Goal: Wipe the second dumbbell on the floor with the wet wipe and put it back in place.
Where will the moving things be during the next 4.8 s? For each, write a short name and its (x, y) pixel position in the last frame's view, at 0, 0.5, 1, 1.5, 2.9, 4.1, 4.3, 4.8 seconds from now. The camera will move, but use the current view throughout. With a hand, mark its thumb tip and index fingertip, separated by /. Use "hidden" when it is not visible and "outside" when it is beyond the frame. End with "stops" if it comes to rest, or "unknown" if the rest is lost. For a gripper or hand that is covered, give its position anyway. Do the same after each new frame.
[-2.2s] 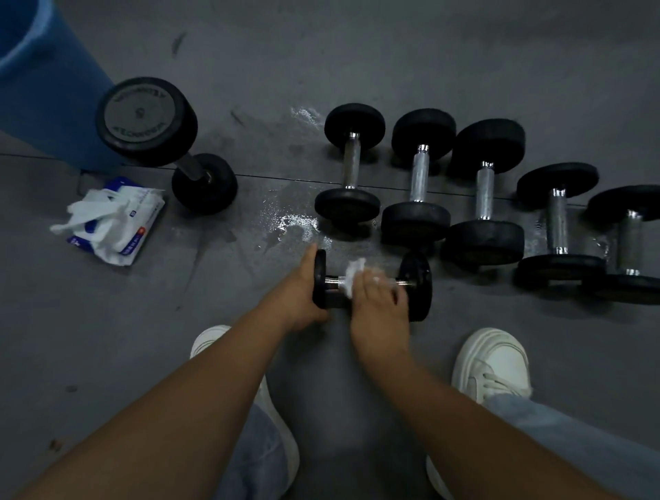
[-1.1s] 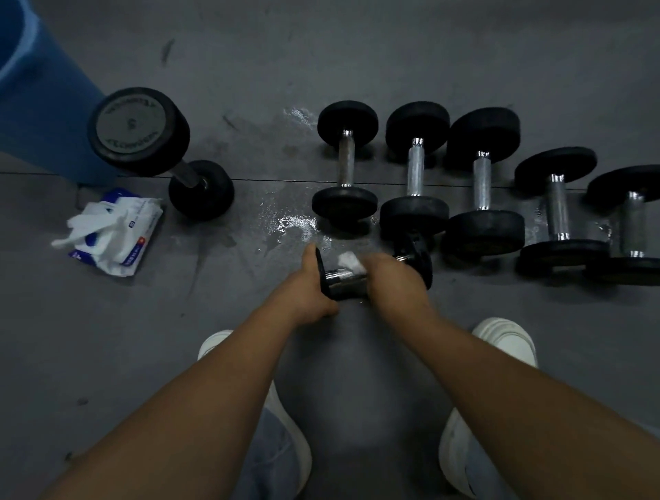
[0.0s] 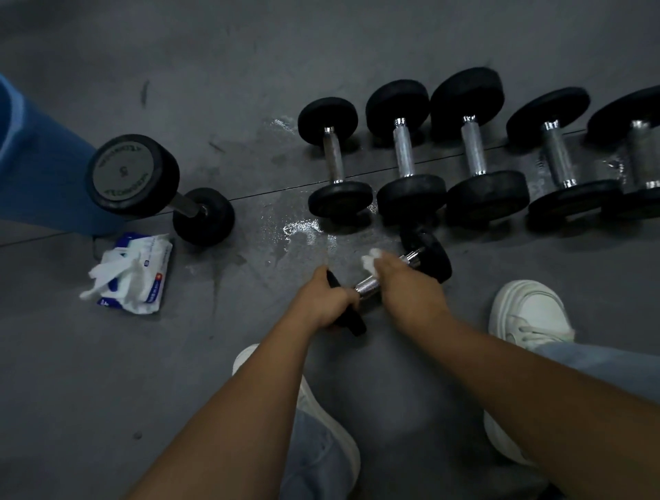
small black dumbbell with chrome handle: (386, 274) (383, 271) (379, 263) (378, 257) (380, 276) (379, 269) (375, 264) (370, 257)
white wet wipe: (371, 261) (373, 264) (362, 267) (344, 252) (361, 269) (353, 274) (356, 270) (361, 242)
left hand: (362, 303)/(336, 271) (363, 308)/(323, 261) (353, 310)/(321, 252) (348, 301)/(311, 242) (352, 301)/(324, 254) (347, 313)/(315, 255) (341, 305)/(313, 252) (336, 303)/(311, 245)
right hand: (379, 277)/(365, 257) (382, 280)/(365, 256) (375, 270)/(365, 261) (362, 276)/(348, 252) (389, 272)/(368, 259) (370, 295)/(356, 272) (377, 316)/(361, 280) (370, 275)/(358, 253)

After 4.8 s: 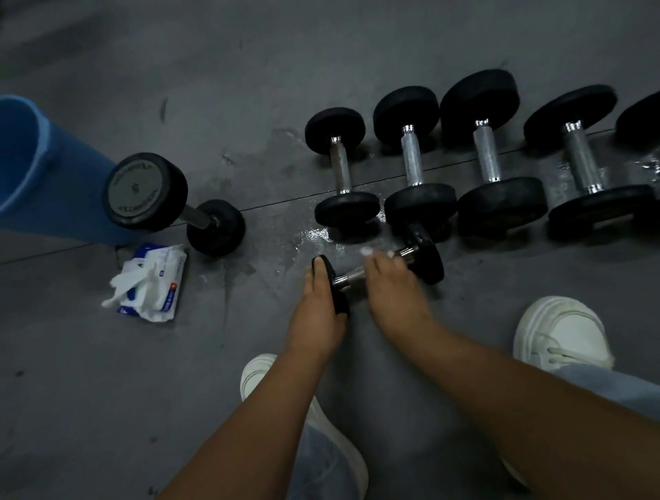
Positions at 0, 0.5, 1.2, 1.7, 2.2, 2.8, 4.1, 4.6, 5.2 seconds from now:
small black dumbbell with chrome handle: (376, 268) (376, 269) (376, 268) (377, 268) (377, 268) (377, 268) (380, 274) (379, 273) (384, 280)
white wet wipe: (367, 253) (380, 246) (358, 247) (378, 254) (353, 268) (368, 287) (365, 269) (352, 275) (364, 277)
left hand: (342, 315)/(316, 256) (341, 315)/(318, 255) (341, 315)/(318, 254) (342, 317)/(318, 255) (341, 316)/(319, 254) (342, 315)/(318, 254) (346, 318)/(324, 258) (346, 315)/(324, 255) (354, 327)/(326, 258)
right hand: (377, 286)/(365, 263) (382, 274)/(369, 242) (377, 287)/(356, 249) (391, 292)/(377, 251) (371, 288)/(354, 268) (370, 283)/(369, 279) (369, 283)/(366, 273) (369, 297)/(349, 275) (378, 284)/(366, 266)

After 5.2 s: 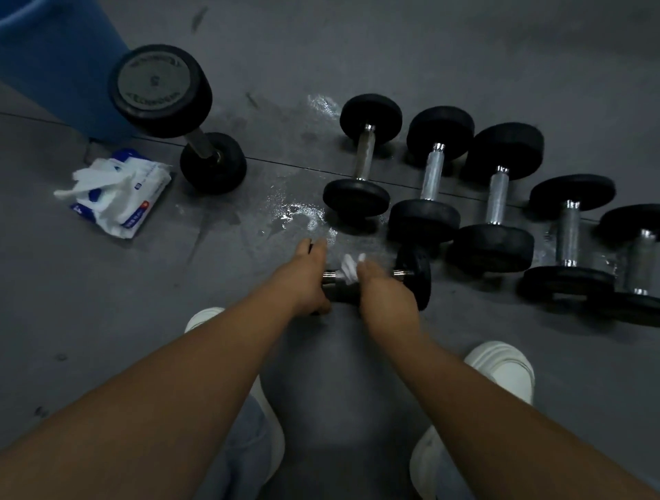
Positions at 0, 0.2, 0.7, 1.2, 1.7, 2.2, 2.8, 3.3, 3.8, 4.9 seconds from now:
small black dumbbell with chrome handle: (368, 276) (367, 276) (368, 286) (380, 282) (377, 287) (378, 280) (377, 275) (379, 274) (379, 285) (380, 285)
white wet wipe: (352, 267) (341, 265) (350, 285) (352, 279) (350, 271) (357, 257) (369, 261) (379, 261) hidden (361, 309)
left hand: (324, 311)/(320, 236) (324, 309)/(320, 235) (332, 307)/(308, 241) (332, 312)/(330, 246) (329, 319)/(333, 248) (331, 312)/(334, 240) (330, 304)/(332, 235) (333, 301)/(334, 232) (340, 282)/(323, 237) (340, 280)/(327, 244)
right hand: (363, 278)/(356, 258) (354, 285)/(346, 257) (366, 294)/(364, 279) (356, 281)/(358, 277) (359, 284)/(356, 266) (369, 277)/(359, 258) (371, 289)/(369, 257) (376, 274)/(371, 262) (384, 282)/(376, 279) (362, 317)/(360, 302)

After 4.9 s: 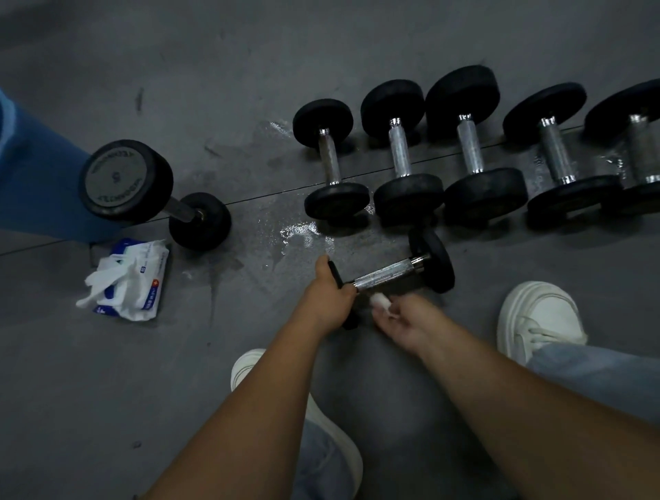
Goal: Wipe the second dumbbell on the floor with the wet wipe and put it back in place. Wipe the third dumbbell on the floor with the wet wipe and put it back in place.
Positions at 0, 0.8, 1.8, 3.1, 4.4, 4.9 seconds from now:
small black dumbbell with chrome handle: (389, 273) (376, 267) (307, 280) (236, 174) (243, 174) (243, 174)
white wet wipe: (381, 302) (399, 302) (408, 221) (290, 130) hidden (421, 285)
small black dumbbell with tarnished handle: (329, 159) (329, 159) (329, 159) (329, 159) (316, 185) (387, 268)
left hand: (349, 284)/(325, 255) (352, 270)/(331, 227) (359, 305)/(317, 235) (272, 169)/(233, 111) (316, 230)/(327, 221) (351, 348)/(369, 336)
right hand: (384, 310)/(377, 297) (407, 286)/(405, 287) (410, 261)/(381, 238) (310, 129)/(286, 115) (368, 184)/(343, 169) (442, 284)/(417, 265)

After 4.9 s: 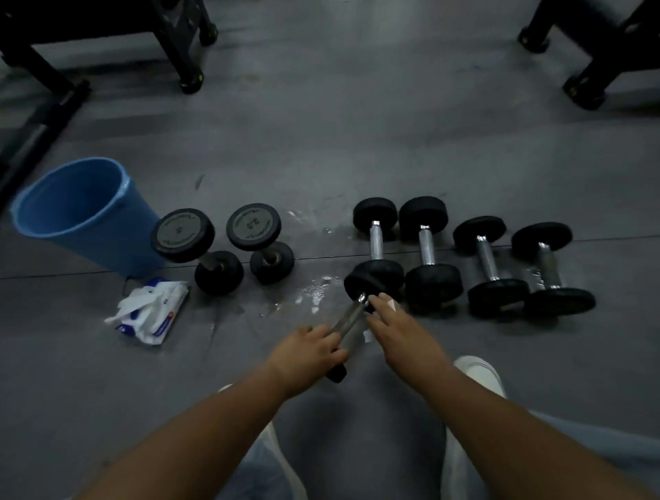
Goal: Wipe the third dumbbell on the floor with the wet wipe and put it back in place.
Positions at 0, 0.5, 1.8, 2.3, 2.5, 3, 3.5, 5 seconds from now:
white wet wipe: (369, 334) (371, 366) hidden hidden hidden hidden hidden (332, 335)
small black dumbbell with tarnished handle: (349, 321) (353, 345) (358, 339) (358, 335) stops
left hand: (312, 378)/(327, 369) (320, 355)/(323, 361) (321, 377)/(317, 330) (319, 384)/(316, 330) (319, 386)/(315, 331) (320, 386)/(317, 331) (321, 377)/(316, 325) (324, 358)/(317, 309)
right hand: (383, 334)/(368, 319) (382, 369)/(374, 362) (321, 342)/(312, 339) (327, 349)/(323, 339) (330, 358)/(328, 348) (328, 336)/(325, 333) (328, 342)/(329, 341) (329, 343)/(324, 333)

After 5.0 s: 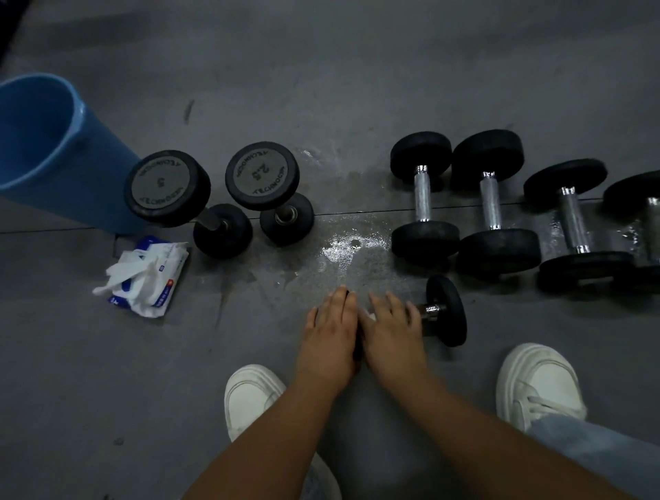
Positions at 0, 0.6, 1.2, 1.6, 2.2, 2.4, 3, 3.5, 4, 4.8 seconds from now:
white wet wipe: (369, 316) (369, 310) (364, 339) (365, 337) (362, 305) (363, 311) (368, 330) (372, 346) (370, 339) hidden
right hand: (366, 329)/(359, 313) (368, 334)/(364, 324) (358, 338)/(354, 326) (355, 337)/(353, 328) (362, 337)/(354, 308) (362, 332)/(355, 296) (356, 327)/(353, 292) (375, 347)/(364, 349) (359, 342)/(359, 334) (356, 326)/(351, 298)

